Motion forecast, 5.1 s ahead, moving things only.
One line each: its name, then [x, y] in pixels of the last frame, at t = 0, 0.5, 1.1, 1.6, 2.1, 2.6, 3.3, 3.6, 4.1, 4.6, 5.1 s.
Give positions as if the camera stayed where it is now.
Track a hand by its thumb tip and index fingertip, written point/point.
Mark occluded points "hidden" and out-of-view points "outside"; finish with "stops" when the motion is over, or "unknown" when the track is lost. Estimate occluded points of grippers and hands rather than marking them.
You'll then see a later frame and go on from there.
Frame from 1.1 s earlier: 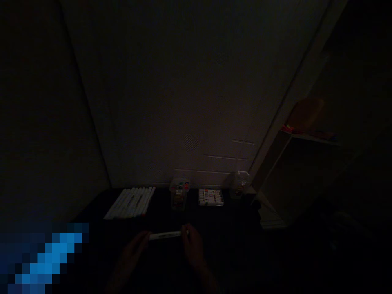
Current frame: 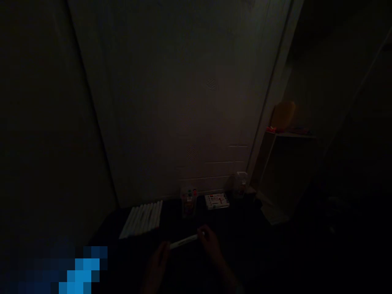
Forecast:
white marker pen: [184, 241] [190, 236] [192, 234] [189, 235] [191, 234] [190, 236] [191, 236] [191, 236] [190, 236] [191, 235] [192, 232]
left hand: [169, 247]/[169, 242] [179, 237]/[180, 240] [181, 233]/[180, 246] [178, 231]/[178, 246] [178, 233]/[179, 245] [178, 232]/[179, 246] [179, 233]/[178, 247] [178, 234]/[178, 248] [179, 233]/[179, 248] [179, 233]/[182, 238] [176, 232]/[181, 234]
right hand: [200, 230]/[198, 232] [205, 227]/[200, 227] [205, 227]/[202, 229] [204, 226]/[201, 229] [205, 227]/[201, 234] [205, 228]/[201, 235] [205, 228]/[200, 234] [205, 229]/[201, 232] [205, 229]/[201, 235] [205, 227]/[201, 235] [210, 225]/[205, 230]

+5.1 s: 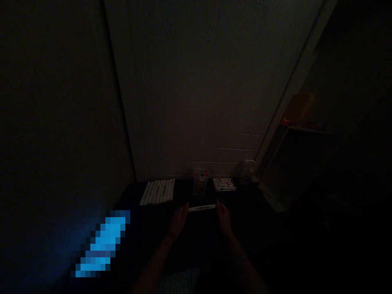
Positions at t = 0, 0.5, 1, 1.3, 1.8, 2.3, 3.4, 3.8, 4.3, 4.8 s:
white marker pen: [202, 207] [228, 173] [203, 163] hidden hidden hidden hidden hidden hidden hidden
left hand: [188, 206]/[192, 208] [188, 207]/[190, 205] [190, 209]/[190, 208] [190, 209]/[191, 208] [190, 209]/[193, 209] [191, 210]/[192, 209] [185, 209]/[186, 209] [186, 210]/[186, 211] stops
right hand: [219, 203]/[214, 208] [243, 176]/[240, 176] [204, 153]/[204, 153] [198, 169]/[201, 168] [216, 179]/[215, 175] [197, 193]/[209, 181] [198, 209]/[193, 209] stops

